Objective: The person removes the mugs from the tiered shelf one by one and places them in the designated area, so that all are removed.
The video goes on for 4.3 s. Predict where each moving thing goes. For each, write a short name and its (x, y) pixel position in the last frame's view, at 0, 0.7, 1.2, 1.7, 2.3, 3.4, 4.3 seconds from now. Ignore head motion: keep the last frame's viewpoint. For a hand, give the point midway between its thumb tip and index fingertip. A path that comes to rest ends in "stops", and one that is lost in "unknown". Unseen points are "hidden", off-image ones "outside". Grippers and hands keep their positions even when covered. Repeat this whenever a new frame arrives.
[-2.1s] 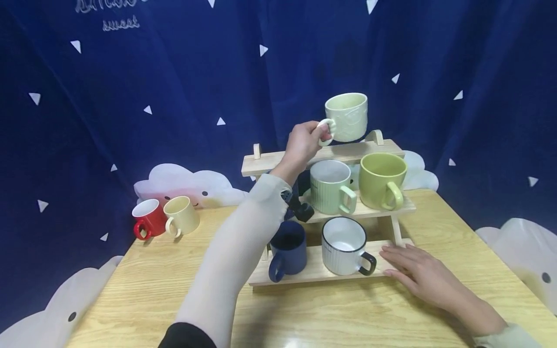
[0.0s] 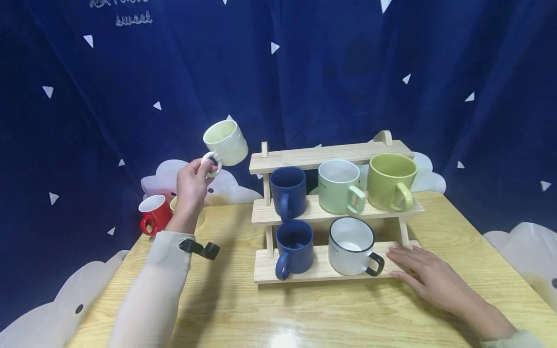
cream embossed mug: (225, 143) (213, 180) (210, 197) (213, 204) stops
left hand: (215, 161) (207, 196) (205, 214) (207, 220) (211, 223) (210, 215) (238, 206)

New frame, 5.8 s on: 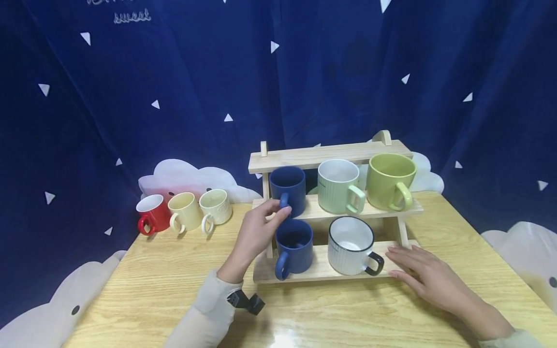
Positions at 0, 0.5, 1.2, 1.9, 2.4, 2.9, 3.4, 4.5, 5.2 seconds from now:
navy blue mug: (287, 190) (287, 191) (287, 192) (285, 191) (278, 185) (264, 185) (238, 188) (189, 211) (166, 223)
left hand: (291, 209) (290, 210) (287, 210) (282, 207) (277, 201) (262, 201) (236, 206) (189, 225) (166, 235)

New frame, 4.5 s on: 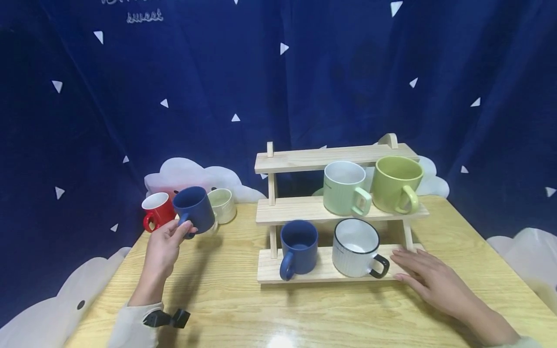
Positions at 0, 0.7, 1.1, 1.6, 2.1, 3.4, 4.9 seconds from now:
navy blue mug: (194, 210) (172, 221) (163, 228) (147, 238) (139, 244) stops
left hand: (194, 223) (171, 233) (161, 242) (144, 253) (136, 259) (127, 258) (159, 235)

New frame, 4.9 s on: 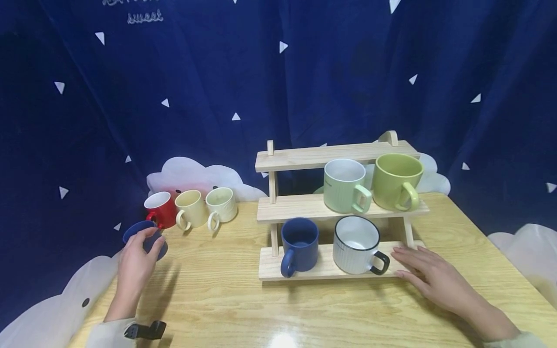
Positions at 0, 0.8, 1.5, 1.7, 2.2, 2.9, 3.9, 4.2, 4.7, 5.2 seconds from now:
mint green ribbed mug: (346, 186) (346, 186) (346, 186) (346, 186) (346, 186) (346, 186) (341, 183) (337, 183) (333, 185) (331, 186)
left hand: (161, 233) (219, 213) (280, 206) (295, 205) (325, 206) (360, 200) (365, 197) (351, 197) (331, 192) (317, 191)

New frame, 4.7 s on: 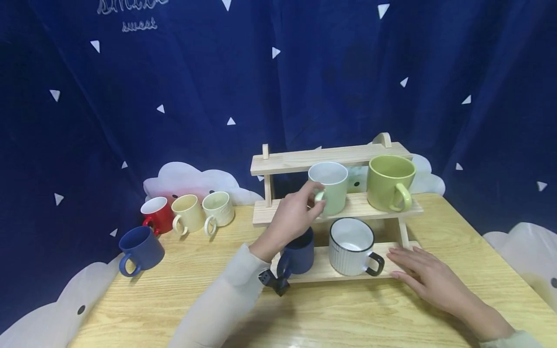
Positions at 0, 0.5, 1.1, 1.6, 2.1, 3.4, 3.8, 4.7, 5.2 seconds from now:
mint green ribbed mug: (328, 188) (326, 188) (322, 189) (307, 192) (288, 192) (255, 192) (239, 200) (213, 218) (202, 225)
left hand: (325, 194) (312, 194) (305, 196) (290, 202) (272, 202) (238, 206) (223, 214) (200, 234) (192, 240)

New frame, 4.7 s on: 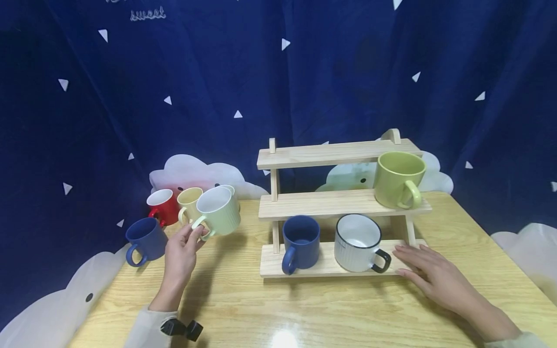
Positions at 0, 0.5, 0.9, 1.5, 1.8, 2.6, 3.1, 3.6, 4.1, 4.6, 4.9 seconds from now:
mint green ribbed mug: (218, 211) (208, 218) (204, 224) (196, 227) (193, 229) (185, 236) stops
left hand: (206, 226) (198, 232) (193, 237) (186, 241) (183, 244) (175, 250) (179, 250) (171, 248) (173, 242) (207, 219) (234, 208)

